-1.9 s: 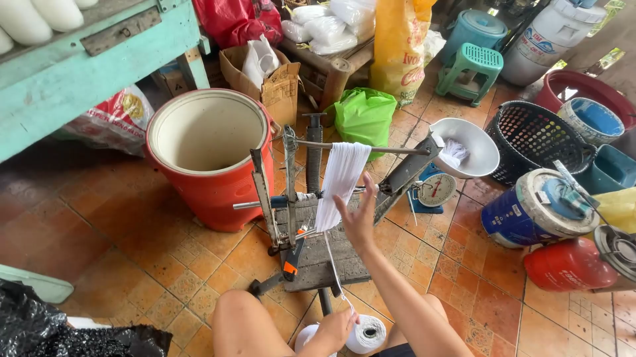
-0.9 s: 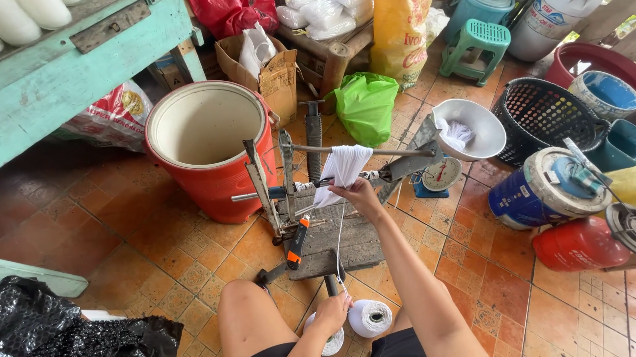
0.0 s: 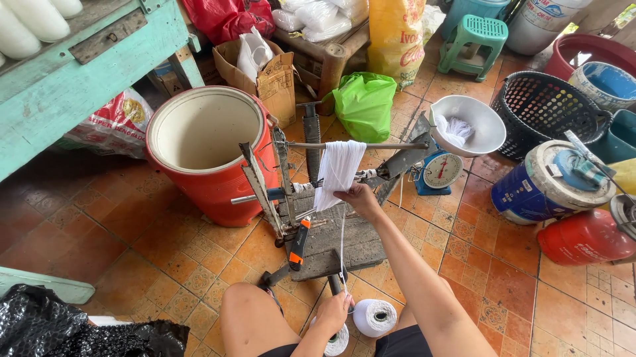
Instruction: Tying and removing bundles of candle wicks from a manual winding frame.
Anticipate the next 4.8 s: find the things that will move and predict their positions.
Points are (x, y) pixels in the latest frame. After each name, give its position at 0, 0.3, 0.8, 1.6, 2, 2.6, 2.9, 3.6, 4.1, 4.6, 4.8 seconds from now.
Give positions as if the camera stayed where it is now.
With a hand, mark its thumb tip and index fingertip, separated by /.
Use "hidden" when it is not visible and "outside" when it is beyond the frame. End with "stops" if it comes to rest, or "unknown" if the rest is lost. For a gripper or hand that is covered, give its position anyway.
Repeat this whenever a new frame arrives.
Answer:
metal winding frame wound with white wick: (337, 176) (335, 172) (335, 172) (335, 172) (335, 172) (338, 173) (350, 176) (329, 179) (334, 187) (355, 177) (349, 183)
white wick strand: (342, 248) (351, 253) (336, 248) (330, 231) (329, 229) (330, 245) (341, 274) (342, 270) (340, 253) (342, 275) (335, 249)
thin crank stick: (401, 191) (401, 191) (401, 191) (401, 191) (401, 191) (415, 194) (446, 183) (436, 158) (429, 154) (448, 176) (437, 138)
left hand: (350, 294)/(351, 307) (348, 298)/(349, 310) (345, 295)/(348, 305) (346, 223)/(317, 208) (347, 248)/(345, 240) (346, 280)/(350, 277) (351, 283)/(356, 282) (354, 285)/(359, 292) stops
right hand: (335, 196)/(332, 189) (359, 213)/(366, 197) unknown

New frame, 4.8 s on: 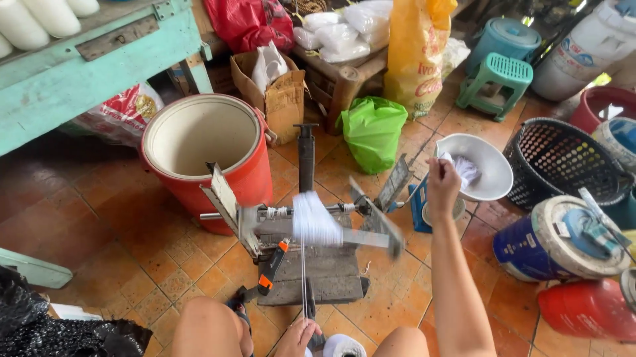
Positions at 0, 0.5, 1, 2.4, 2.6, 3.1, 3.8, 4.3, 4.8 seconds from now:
metal winding frame wound with white wick: (316, 220) (310, 220) (306, 209) (310, 224) (306, 193) (312, 223) (313, 209) stops
white wick strand: (303, 282) (303, 306) (302, 301) (303, 301) (298, 277) (293, 289) (292, 269) (303, 308) (308, 269)
thin crank stick: (419, 184) (424, 208) (411, 221) (427, 209) (411, 176) (425, 203) (420, 172) (430, 209) (407, 200)
left hand: (313, 319)/(319, 332) (309, 316)/(315, 326) (306, 311)/(311, 323) (305, 311)/(310, 322) (302, 310)/(308, 319) (296, 310)/(301, 321) (301, 312)/(307, 324) (310, 313)/(315, 326) (314, 311)/(320, 322)
right hand: (431, 164)/(424, 167) (449, 205)/(440, 206) (432, 227)/(426, 228) (450, 200)/(441, 202) (426, 159)/(422, 171) (450, 190)/(441, 192) (432, 168)/(426, 177) (455, 203)/(445, 206) (421, 197)/(419, 199)

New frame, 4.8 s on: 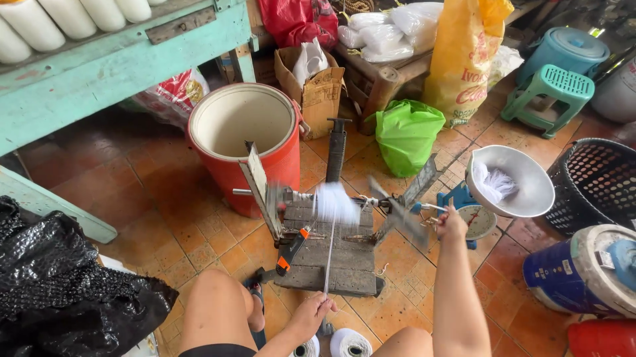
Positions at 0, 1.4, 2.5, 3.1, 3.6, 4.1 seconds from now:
white wick strand: (329, 260) (329, 286) (326, 287) (322, 269) (323, 273) (325, 278)
thin crank stick: (435, 207) (440, 197) hidden (413, 227) (411, 219) (411, 242)
left hand: (329, 299)/(334, 311) (333, 301)/(338, 314) (331, 313)/(334, 324) (337, 321)/(340, 335) stops
right hand: (451, 206)/(449, 208) (437, 185)/(430, 195) (400, 217)/(400, 217) (416, 259)/(411, 257) (400, 219)/(415, 219) (404, 261)/(423, 245)

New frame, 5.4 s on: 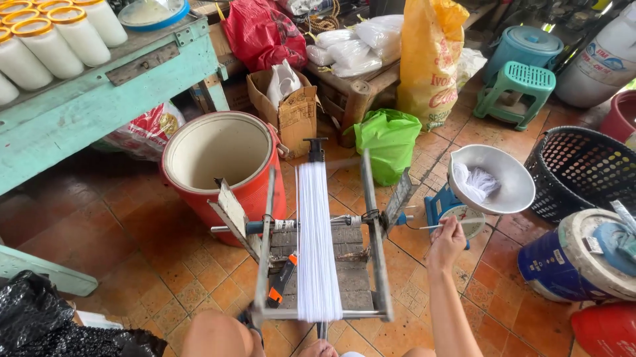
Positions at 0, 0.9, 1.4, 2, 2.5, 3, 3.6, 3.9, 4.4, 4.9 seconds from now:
metal winding frame wound with white wick: (316, 238) (318, 224) (316, 235) (314, 222) (313, 214) (313, 237) (313, 222) (313, 211) (312, 217) (311, 208)
white wick strand: (324, 330) (326, 286) (325, 328) (322, 319) (321, 315) (322, 304) (320, 322) (321, 286) (319, 315) (319, 301)
thin crank stick: (437, 226) (420, 206) (425, 232) (421, 238) (420, 187) (424, 219) (436, 227) (414, 189) (436, 225) (424, 171)
left hand: (334, 348)/outside (333, 341)/(336, 351) (332, 344)/(336, 354) (329, 341)/(333, 349) (328, 340)/(333, 349) (324, 340)/(328, 355) (326, 338)/(330, 351) (327, 337)/(331, 352) (326, 338)/(328, 351) (326, 330)/(330, 345)
right hand: (451, 217)/(437, 221) (436, 183)/(428, 193) (446, 233)/(436, 239) (431, 237)/(426, 238) (423, 182)/(422, 193) (443, 205)/(433, 211) (446, 224)/(441, 228) (420, 181)/(417, 187) (444, 221)/(439, 226) (419, 177)/(413, 183)

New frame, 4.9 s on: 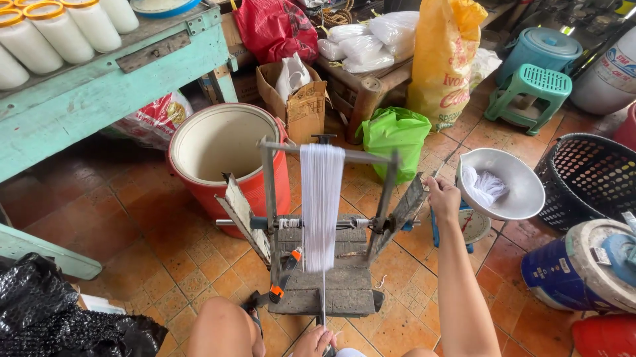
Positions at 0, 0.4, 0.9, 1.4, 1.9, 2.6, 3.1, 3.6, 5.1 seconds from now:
metal winding frame wound with white wick: (320, 207) (321, 211) (321, 226) (322, 233) (327, 228) (323, 211) (320, 222) (323, 214) (317, 213)
white wick strand: (324, 299) (327, 300) (326, 322) (326, 328) (333, 293) (324, 301) (324, 322) (327, 285) (324, 295)
thin crank stick: (435, 175) (449, 209) (418, 223) (407, 235) (420, 254) (441, 211) (437, 260) (437, 170) (428, 244)
left hand: (330, 329)/(333, 344) (333, 336)/(335, 350) (331, 335)/(334, 348) (333, 340)/(334, 352) (332, 343)/outside (327, 337)/(329, 352) (330, 344)/outside (330, 341)/(331, 355) (335, 336)/(337, 350)
right hand: (430, 180)/(424, 185) (451, 207)/(443, 209) (423, 217)/(402, 226) (404, 235)/(399, 237) (425, 276)/(421, 269) (435, 202)/(433, 203) (454, 264)/(439, 274) (440, 161)/(435, 174) (440, 249)/(432, 242)

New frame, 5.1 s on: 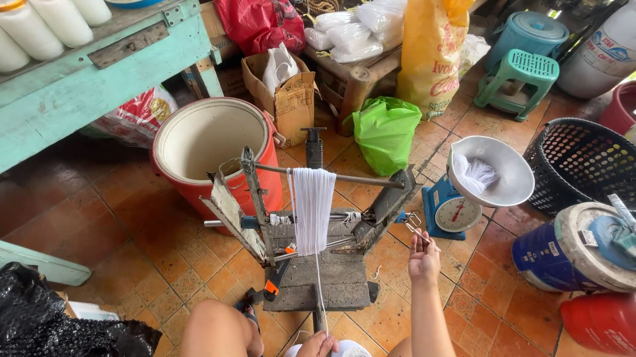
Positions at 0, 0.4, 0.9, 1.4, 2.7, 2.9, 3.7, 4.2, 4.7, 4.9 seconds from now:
metal winding frame wound with white wick: (312, 210) (314, 224) (314, 207) (316, 211) (314, 231) (317, 233) (312, 235) (312, 216) (316, 234) (314, 203)
white wick strand: (321, 294) (326, 323) (328, 287) (324, 291) (324, 327) (332, 302) (326, 318) (322, 317) (328, 308) (327, 293)
thin crank stick: (423, 238) (445, 245) (409, 156) (423, 233) (447, 242) (424, 207) (424, 226) (421, 193) (426, 221) (431, 163)
right hand: (436, 243)/(428, 237) (458, 248)/(450, 241) (409, 156)/(403, 165) (428, 234)/(422, 228) (463, 240)/(445, 238) (442, 178)/(428, 189) (455, 211)/(439, 221) (422, 184)/(417, 193) (451, 204)/(438, 215) (434, 169)/(424, 183)

